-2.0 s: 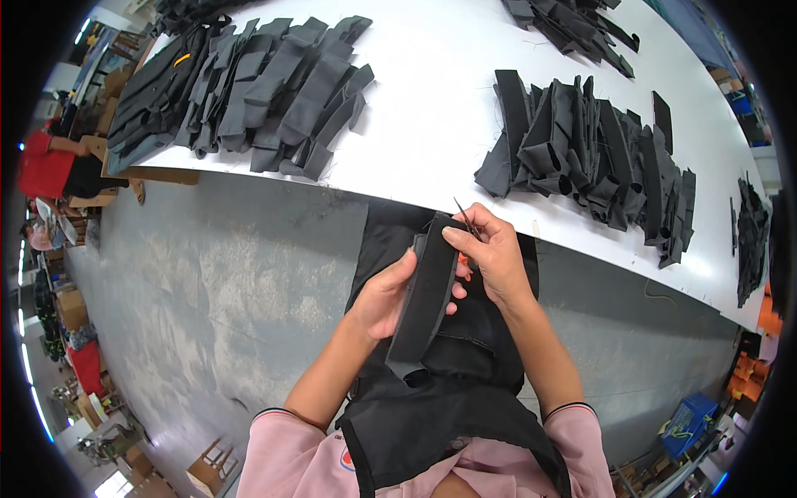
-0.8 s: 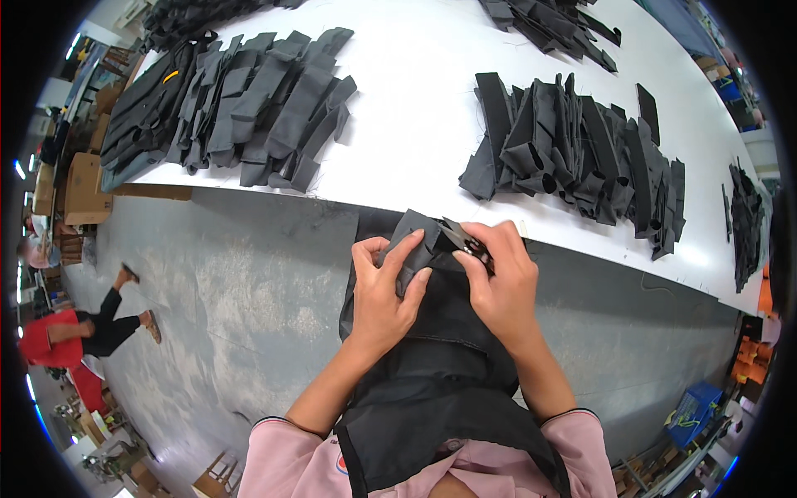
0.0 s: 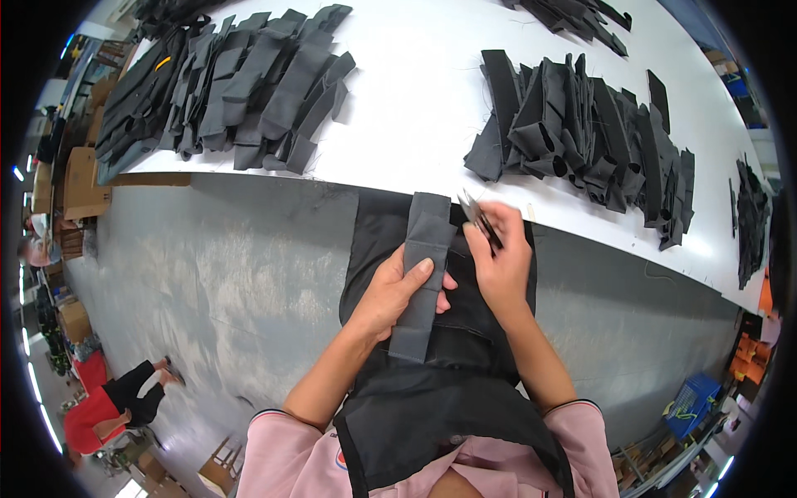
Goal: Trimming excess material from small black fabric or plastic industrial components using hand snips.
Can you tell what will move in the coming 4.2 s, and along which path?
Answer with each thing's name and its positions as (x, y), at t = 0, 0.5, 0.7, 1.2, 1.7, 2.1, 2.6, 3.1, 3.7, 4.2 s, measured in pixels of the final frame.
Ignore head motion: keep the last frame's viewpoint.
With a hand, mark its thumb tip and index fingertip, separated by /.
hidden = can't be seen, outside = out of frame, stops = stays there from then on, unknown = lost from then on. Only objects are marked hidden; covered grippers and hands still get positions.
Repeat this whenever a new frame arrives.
dark gray fabric strip: (421, 276) (421, 277) (420, 278) (426, 283) (427, 282) (428, 279) (432, 262) (432, 264) (427, 253) (426, 250)
thread snips with orange tie: (481, 222) (462, 261) (449, 256) (450, 263) (455, 266) (471, 257) (454, 287) (495, 252) (468, 285) (483, 254)
right hand: (467, 225)/(481, 208) (464, 267)/(468, 249) (456, 265)/(460, 245) (460, 273)/(458, 252) (463, 277)/(462, 257) (476, 265)/(477, 248) (449, 283)/(448, 268) (470, 241)/(464, 229) (464, 289)/(471, 270) (480, 260)/(490, 242)

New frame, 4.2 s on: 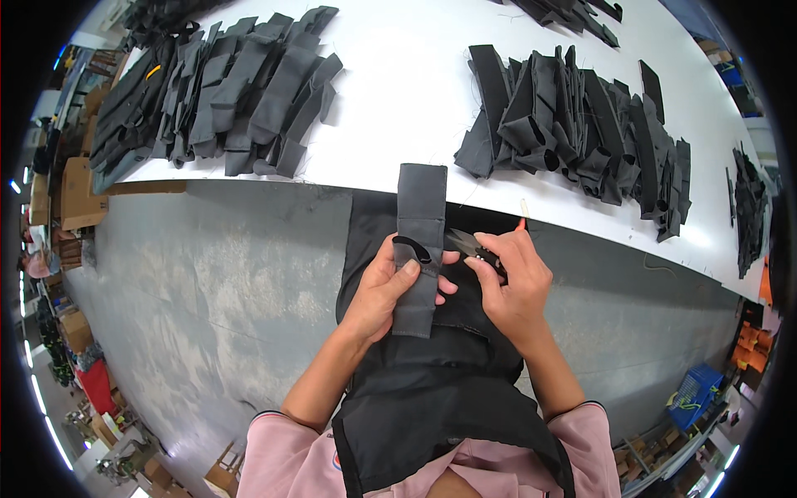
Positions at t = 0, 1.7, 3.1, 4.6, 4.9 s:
dark gray fabric strip: (418, 249) hidden (436, 260) (443, 235) (385, 216)
thread snips with orange tie: (477, 251) (471, 246) (450, 249) (475, 198) (487, 244)
right hand: (474, 257)/(483, 239) (474, 255)/(480, 237) (455, 258)/(457, 236) (478, 202)/(475, 188) (478, 256)/(474, 225)

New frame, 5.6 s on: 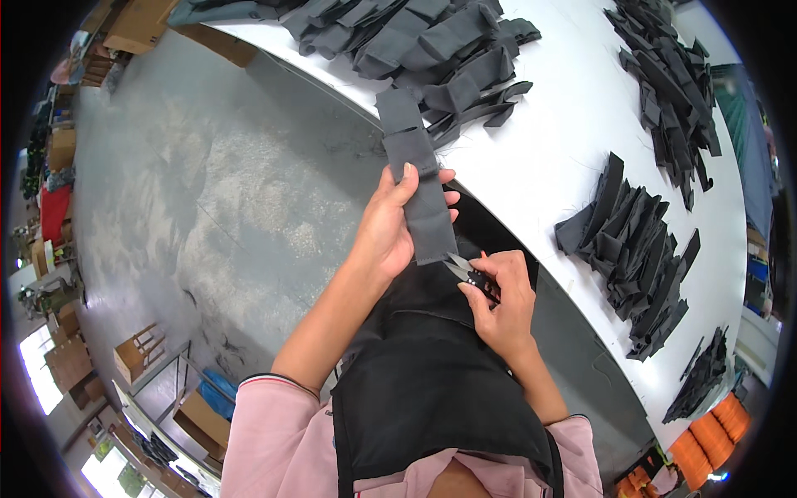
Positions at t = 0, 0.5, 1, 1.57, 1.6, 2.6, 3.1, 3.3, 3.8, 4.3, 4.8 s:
dark gray fabric strip: (418, 177) (426, 172) (461, 194) (490, 222) (496, 224) (506, 248) (506, 259) stops
thread snips with orange tie: (472, 275) (436, 272) (467, 301) (523, 307) (524, 306) (512, 312) (507, 314) (517, 320) (494, 315) (488, 312) (542, 310)
left hand: (411, 164)/(422, 159) (421, 157)/(430, 159) (454, 179)/(466, 179) (489, 203)/(500, 207) (493, 205)/(504, 209) (515, 230)/(518, 222) (521, 247)/(522, 235) (520, 246)/(518, 235) (521, 246)/(520, 234) (518, 245)/(519, 237) (507, 250)/(513, 235)
right hand: (464, 281)/(477, 262) (442, 283)/(448, 265) (467, 310)/(477, 296) (504, 315)/(519, 295) (500, 306)/(515, 283) (512, 322)/(525, 306) (517, 324)/(519, 311) (518, 332)/(529, 319) (496, 322)/(508, 313) (489, 321)/(501, 311) (533, 317)/(548, 304)

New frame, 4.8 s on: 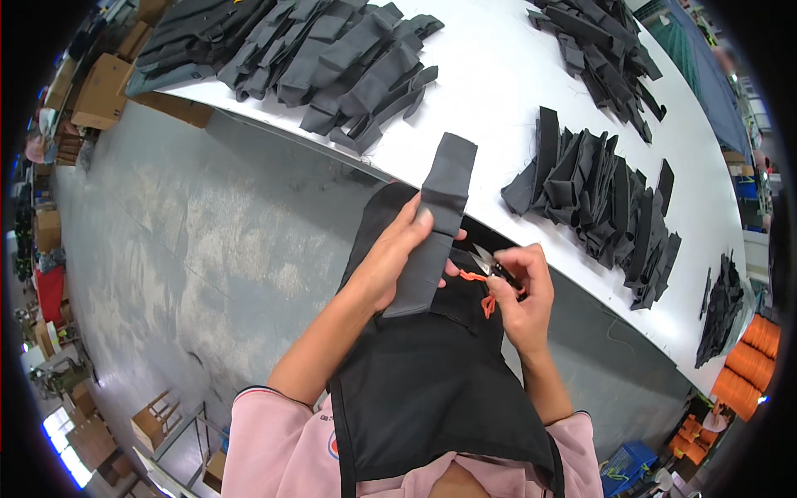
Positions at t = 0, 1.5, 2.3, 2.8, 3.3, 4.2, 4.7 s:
dark gray fabric strip: (436, 227) (425, 278) (428, 277) (430, 282) (422, 263) (420, 257) (424, 263)
thread snips with orange tie: (496, 268) (481, 271) (486, 272) (468, 269) (440, 323) (488, 261) (475, 263)
left hand: (432, 214)/(446, 204) (444, 275)/(449, 244) (443, 290)/(448, 256) (441, 330)/(449, 259) (435, 209)/(433, 196) (429, 252)/(434, 242) (436, 254)/(439, 247)
right hand: (488, 278)/(499, 259) (479, 282)/(484, 260) (480, 280)/(483, 265) (471, 279)/(473, 260) (442, 320)/(436, 291) (475, 266)/(489, 245) (469, 265)/(478, 248)

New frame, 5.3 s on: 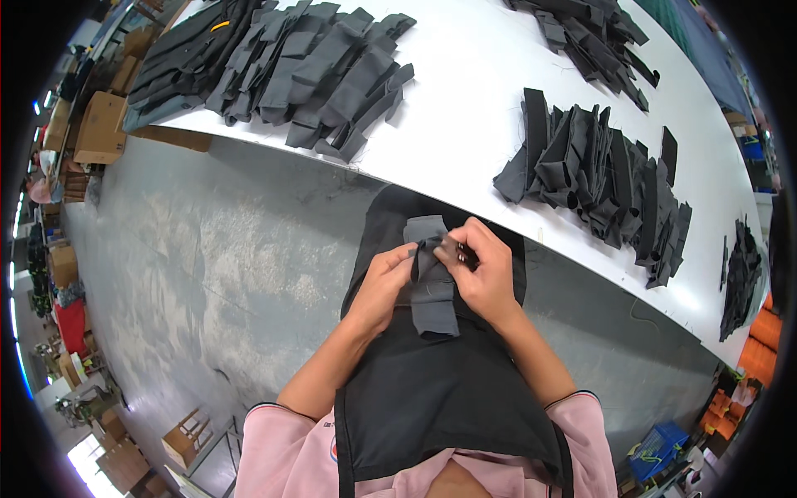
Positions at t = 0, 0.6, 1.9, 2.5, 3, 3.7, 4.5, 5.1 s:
dark gray fabric strip: (431, 274) (417, 257) (419, 266) (425, 267) (426, 267) (428, 269) (432, 271) (428, 266)
thread snips with orange tie: (463, 254) (472, 284) (457, 287) (455, 286) (455, 290) (450, 293) (454, 291) (477, 301)
left hand: (424, 257)/(430, 263) (407, 229)/(407, 254) (416, 234)/(414, 260) (416, 242)/(402, 264) (417, 240)/(396, 265) (419, 243)/(402, 270) (424, 243)/(407, 272) (417, 237)/(399, 266)
right hand: (445, 254)/(450, 247) (463, 287)/(472, 269) (452, 302)/(450, 286) (454, 291)/(461, 279) (454, 298)/(461, 282) (446, 301)/(456, 287) (457, 303)/(460, 286) (464, 304)/(470, 278)

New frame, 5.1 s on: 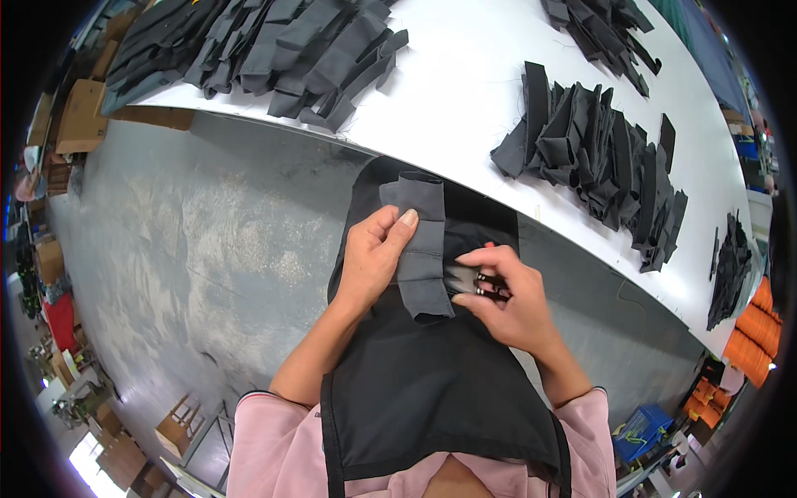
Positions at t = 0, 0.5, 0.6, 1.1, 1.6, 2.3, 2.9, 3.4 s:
thread snips with orange tie: (478, 283) (454, 282) (479, 280) (475, 273) (463, 262) (461, 252) (481, 257) (477, 258)
left hand: (411, 213)/(391, 244) (422, 217)/(398, 245) (417, 213)/(398, 240) (414, 206)/(400, 235) (419, 203)/(414, 219) (422, 201)/(412, 226) (425, 204)/(417, 224) (426, 207)/(414, 227)
right hand: (463, 286)/(470, 259) (440, 290)/(445, 280) (458, 288)/(467, 288) (445, 280)/(449, 256) (440, 262)/(447, 261) (459, 260)/(470, 245) (478, 263)/(490, 252) (471, 264)/(480, 255)

